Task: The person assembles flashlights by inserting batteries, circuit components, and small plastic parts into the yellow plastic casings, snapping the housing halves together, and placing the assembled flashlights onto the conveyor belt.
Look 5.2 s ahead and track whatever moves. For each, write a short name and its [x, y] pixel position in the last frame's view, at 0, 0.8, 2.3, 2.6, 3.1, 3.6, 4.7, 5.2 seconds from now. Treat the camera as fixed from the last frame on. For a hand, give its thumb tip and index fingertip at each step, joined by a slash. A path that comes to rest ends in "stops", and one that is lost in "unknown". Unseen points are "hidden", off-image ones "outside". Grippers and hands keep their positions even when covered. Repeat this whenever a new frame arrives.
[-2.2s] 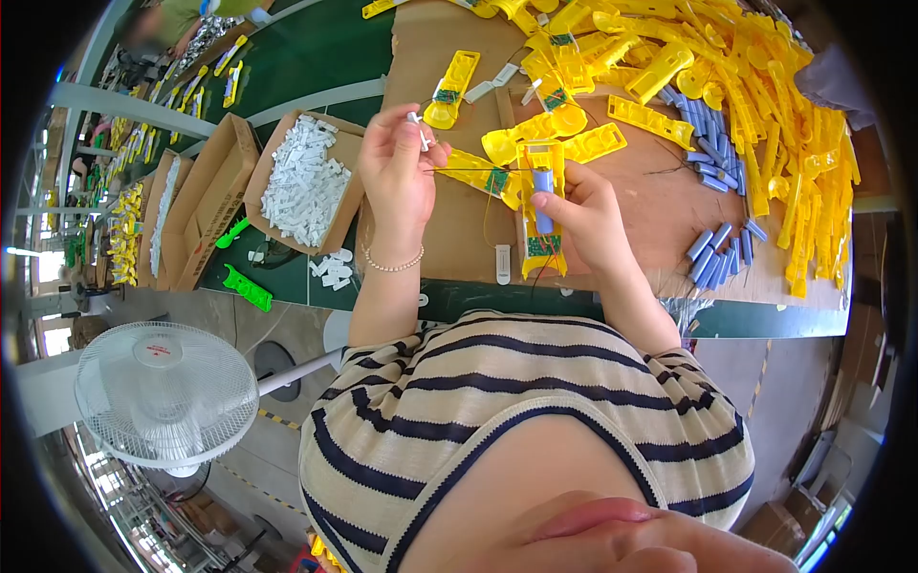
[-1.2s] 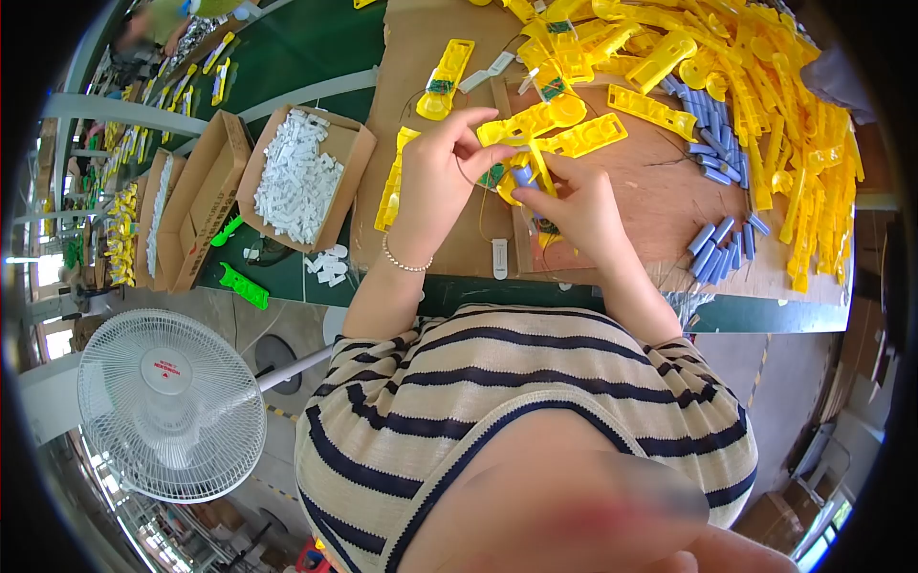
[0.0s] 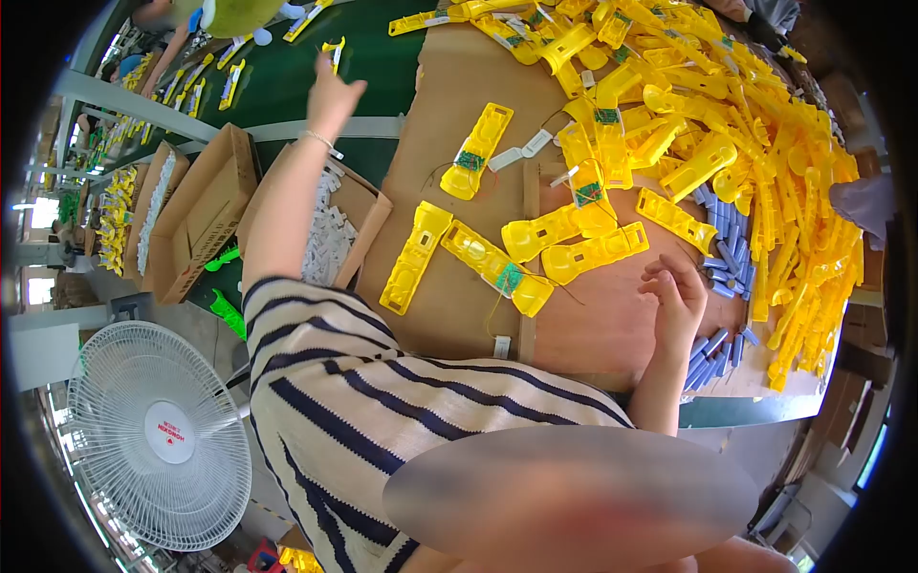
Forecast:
yellow flashlight casing: [334, 54] [296, 126] stops
yellow flashlight casing: [476, 150] [535, 185] [550, 278] [564, 301] [573, 302] [584, 319] [571, 341] [570, 301]
blue battery: [340, 59] [294, 128] stops
white wired light panel: [505, 158] hidden [662, 286] [579, 259] [595, 258] [587, 234] [588, 251] hidden
left hand: [361, 80]/[333, 62] [565, 253]/[559, 189] [545, 305]/[557, 250] [554, 326]/[569, 273] [560, 339]/[574, 285] [564, 339]/[582, 293] [573, 344]/[580, 278] [558, 328]/[565, 277]
right hand: [659, 273]/[659, 257] [546, 313]/[589, 228] [643, 345]/[648, 321] [606, 329]/[609, 311] [620, 312]/[621, 307] [584, 324]/[613, 272] [592, 330]/[609, 275] [584, 314]/[590, 303]

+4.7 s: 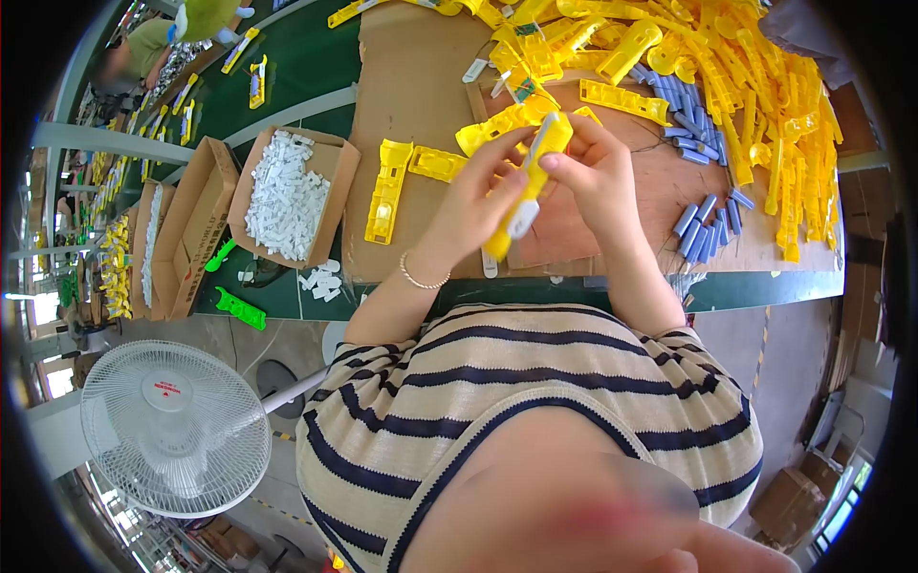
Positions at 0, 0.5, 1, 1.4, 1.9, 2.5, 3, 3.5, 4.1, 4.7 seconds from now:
yellow flashlight casing: [529, 183] [516, 148] [496, 143] [505, 143] [505, 147] [508, 162] [511, 172] [526, 167] [526, 159] [526, 188]
blue battery: hidden hidden hidden hidden hidden hidden [682, 160] [553, 180] [538, 167] [530, 179]
left hand: [534, 188]/[523, 134] [516, 181]/[508, 135] [514, 177]/[505, 132] [507, 175]/[505, 129] [516, 181]/[507, 135] [515, 190]/[518, 150] [520, 202]/[502, 133] [529, 204]/[511, 137] [539, 200]/[510, 130] [525, 220]/[513, 143]
right hand: [539, 157]/[544, 117] [534, 158]/[537, 147] [523, 191]/[531, 189] [533, 177]/[536, 173] [530, 197]/[538, 198] [689, 154]/[689, 141] [680, 168]/[681, 155] [557, 181]/[559, 161] [534, 172]/[548, 160] [526, 175]/[512, 169]

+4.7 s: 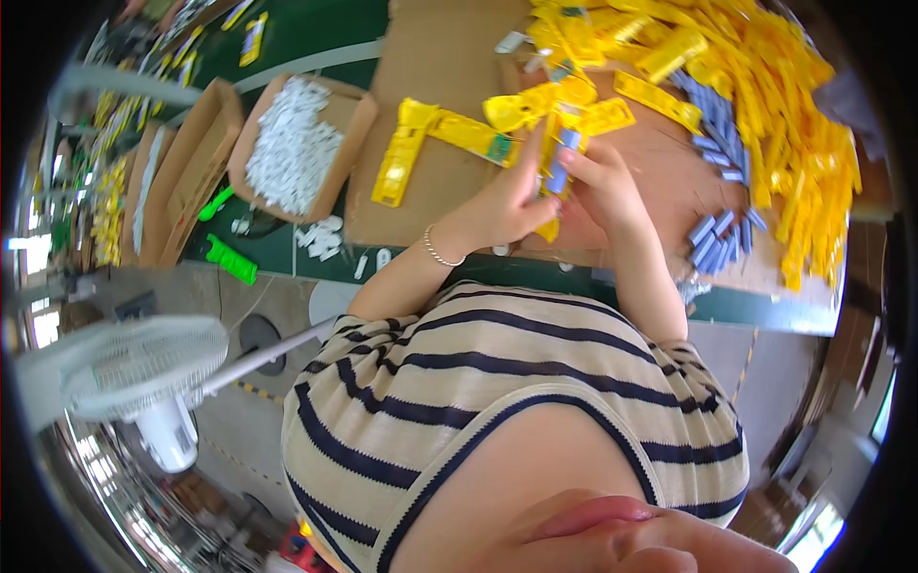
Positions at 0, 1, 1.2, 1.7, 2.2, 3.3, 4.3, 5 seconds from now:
yellow flashlight casing: [556, 169] [591, 178] [584, 180] [584, 184] [588, 182] [558, 174] [525, 166] [298, 24]
blue battery: [562, 160] [597, 166] [588, 168] [587, 171] [590, 171] [553, 162] [514, 142] [319, 42]
small white plastic part: hidden [313, 129] [312, 132] [301, 135] [297, 118] [533, 122] hidden hidden
left hand: [552, 202]/[551, 121] [317, 133]/[311, 133] [315, 138]/[306, 136] [314, 138]/[311, 133] [292, 122]/[308, 120] [512, 117]/[511, 119] [488, 100]/[482, 106] [285, 4]/[263, 5]
right hand: [559, 156]/[543, 147] [592, 160]/[582, 156] [581, 166]/[572, 162] [580, 168]/[572, 164] [583, 170]/[576, 165] [539, 176]/[547, 157] [572, 160]/[531, 161] [613, 132]/[579, 126]

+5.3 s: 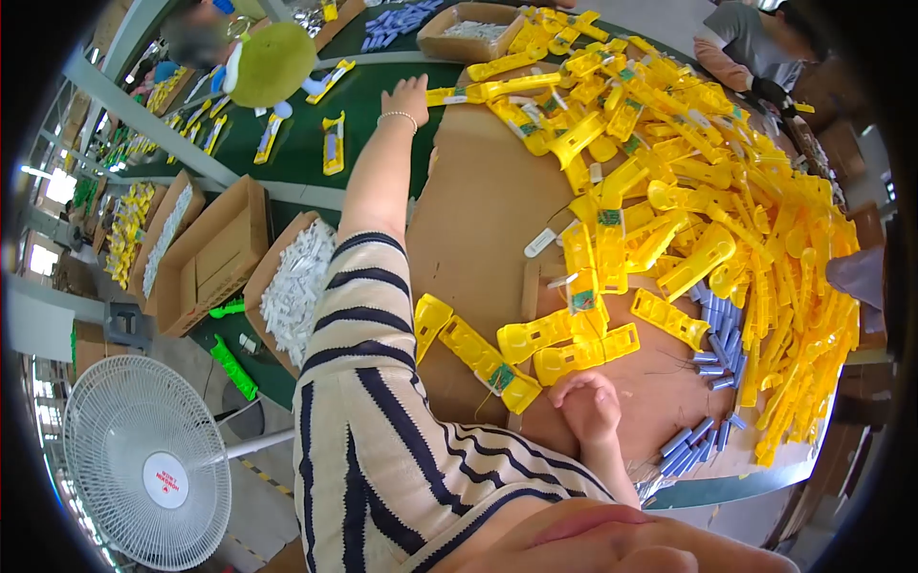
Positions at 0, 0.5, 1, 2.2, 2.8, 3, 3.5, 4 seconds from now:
yellow flashlight casing: [450, 96] [464, 125] [440, 268] [501, 531] [459, 439] [479, 447] [500, 458] [517, 468]
white wired light panel: hidden hidden [462, 271] [566, 479] [535, 515] [526, 528] [529, 477] [537, 450]
left hand: [416, 102]/[423, 76] [437, 148]/[445, 128] [433, 265]/[455, 209] [454, 512]/[557, 378] [408, 372]/[470, 316] [439, 378]/[501, 344] [483, 407]/[531, 379] [506, 438]/[542, 404]
right hand: [602, 394]/[572, 382] [599, 392]/[570, 383] [586, 398]/[561, 390] [480, 438]/[540, 357] [518, 522]/[517, 480] [555, 522]/[523, 512] [525, 495]/[516, 504] [541, 461]/[541, 483]

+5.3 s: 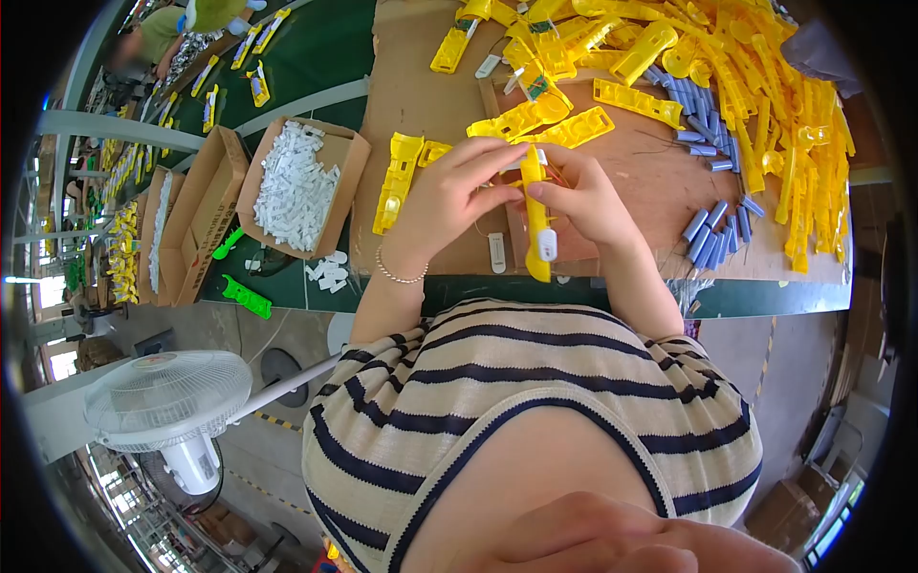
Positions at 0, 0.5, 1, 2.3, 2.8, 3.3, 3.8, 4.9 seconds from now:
yellow flashlight casing: [536, 212] [564, 206] [544, 178] [511, 156] [513, 156] [529, 149] [523, 143] [567, 182]
blue battery: hidden hidden hidden hidden [672, 127] [550, 161] [539, 153] [581, 152]
white wired light panel: [539, 156] [528, 159] [543, 112] hidden hidden hidden hidden hidden
left hand: [519, 198]/[521, 158] [526, 190]/[526, 160] [532, 189]/[528, 135] [521, 180]/[521, 139] [526, 186]/[518, 135] [538, 191]/[523, 132] [541, 182]/[520, 124] [426, 174]/[431, 141]
right hand: [529, 188]/[513, 158] [568, 154]/[540, 129] [549, 156]/[551, 115] [682, 127]/[684, 119] [668, 141]/[675, 118] [554, 168]/[560, 138] [542, 158]/[550, 131] [587, 136]/[570, 123]

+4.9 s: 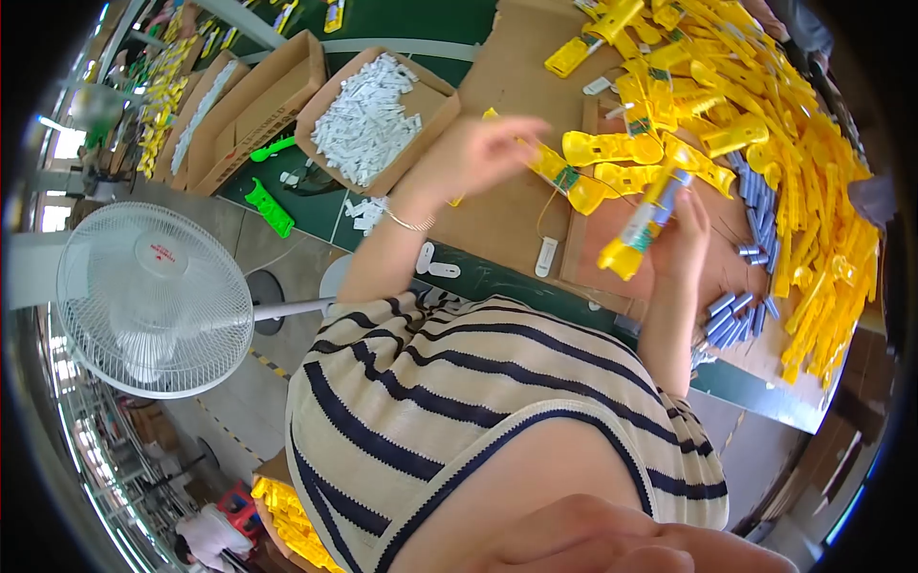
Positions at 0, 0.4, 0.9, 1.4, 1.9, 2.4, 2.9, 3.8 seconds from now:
yellow flashlight casing: [644, 222] [637, 220] [607, 220] [636, 224] [631, 223] [621, 222] [619, 221] [605, 213]
blue battery: [666, 202] [654, 206] [618, 212] [649, 215] [642, 211] [631, 212] [628, 212] [607, 213]
left hand: [529, 160]/[543, 132] [405, 128]/[405, 124] [443, 129]/[432, 123] [404, 116]/[406, 109] [405, 123]/[403, 121] [414, 121]/[413, 116] [415, 129]/[413, 123] [532, 119]/[531, 107]
right hand: [679, 191]/[665, 172] [668, 195]/[653, 177] [615, 208]/[615, 178] [652, 207]/[649, 188] [641, 204]/[638, 186] [632, 204]/[629, 183] [626, 205]/[624, 185] [600, 213]/[608, 173]

